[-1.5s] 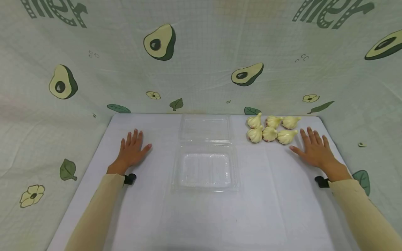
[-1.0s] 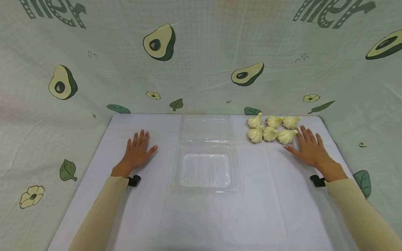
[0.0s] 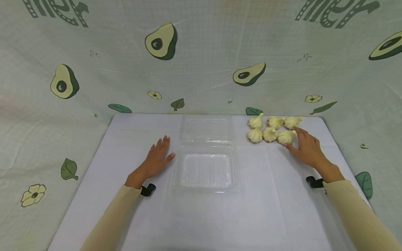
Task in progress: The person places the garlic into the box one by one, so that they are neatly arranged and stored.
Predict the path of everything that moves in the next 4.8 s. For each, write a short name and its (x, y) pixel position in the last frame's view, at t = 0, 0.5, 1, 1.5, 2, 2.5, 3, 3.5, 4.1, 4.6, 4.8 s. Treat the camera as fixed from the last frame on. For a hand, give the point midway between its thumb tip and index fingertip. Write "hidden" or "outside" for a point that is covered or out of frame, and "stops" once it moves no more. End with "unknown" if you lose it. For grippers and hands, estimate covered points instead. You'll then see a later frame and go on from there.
white garlic bulb: (286, 137) (286, 137) (286, 137) (285, 137) (286, 137) (291, 136) (289, 135) (273, 139) (252, 146) (233, 151) (227, 152)
left hand: (171, 146) (173, 148) (177, 150) stops
right hand: (293, 135) (294, 135) (293, 136) (292, 138) (292, 138) (299, 137) (296, 137) (279, 142) (258, 149) (237, 153) (230, 155)

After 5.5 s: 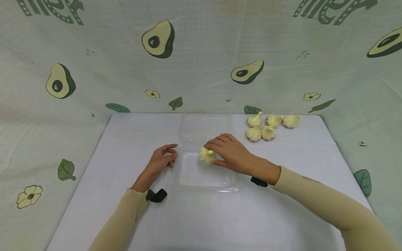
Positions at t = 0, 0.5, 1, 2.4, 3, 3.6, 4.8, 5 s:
white garlic bulb: (207, 155) (199, 154) (195, 152) (190, 160) stops
right hand: (209, 157) (200, 156) (195, 154) (191, 162) (198, 153) (239, 140) (278, 137) (276, 136)

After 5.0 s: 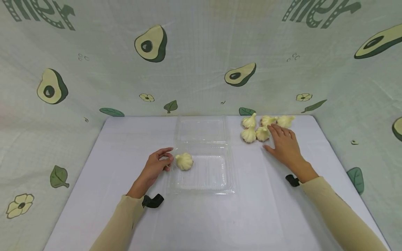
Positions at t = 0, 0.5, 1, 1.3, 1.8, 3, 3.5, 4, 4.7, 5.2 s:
white garlic bulb: (263, 134) (263, 134) (263, 134) (263, 134) (261, 132) (262, 134) (264, 137) (267, 139) (250, 144) (230, 149)
right hand: (270, 137) (267, 136) (267, 135) (266, 135) (265, 132) (268, 135) (269, 138) (273, 141) (255, 148) (233, 152)

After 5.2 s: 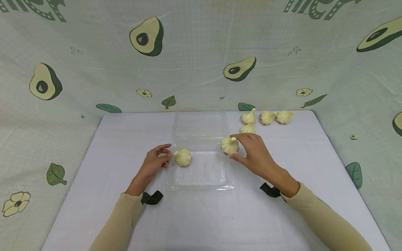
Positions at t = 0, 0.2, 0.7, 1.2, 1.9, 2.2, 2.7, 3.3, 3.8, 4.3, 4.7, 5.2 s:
white garlic bulb: (229, 146) (221, 148) (208, 154) (200, 157) stops
right hand: (233, 149) (224, 151) (210, 158) (201, 159) (201, 161) (201, 161) (201, 159) (209, 155) (235, 140) (255, 133) stops

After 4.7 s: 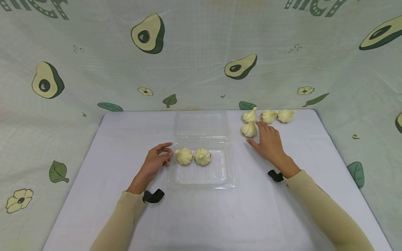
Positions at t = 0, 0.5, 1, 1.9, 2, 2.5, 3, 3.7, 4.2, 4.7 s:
white garlic bulb: (249, 130) (249, 130) (248, 130) (247, 129) (247, 129) (247, 131) (246, 133) (225, 146) (219, 152) (219, 154)
right hand: (256, 132) (254, 130) (252, 130) (251, 131) (251, 131) (251, 131) (251, 135) (227, 149) (221, 155) (220, 157)

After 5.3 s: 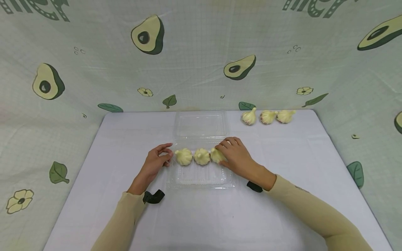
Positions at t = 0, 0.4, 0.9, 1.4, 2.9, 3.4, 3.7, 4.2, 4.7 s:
right hand: (219, 158) (220, 158) (225, 151) (254, 138) (293, 120) (293, 117) (292, 116) (289, 115) (289, 115)

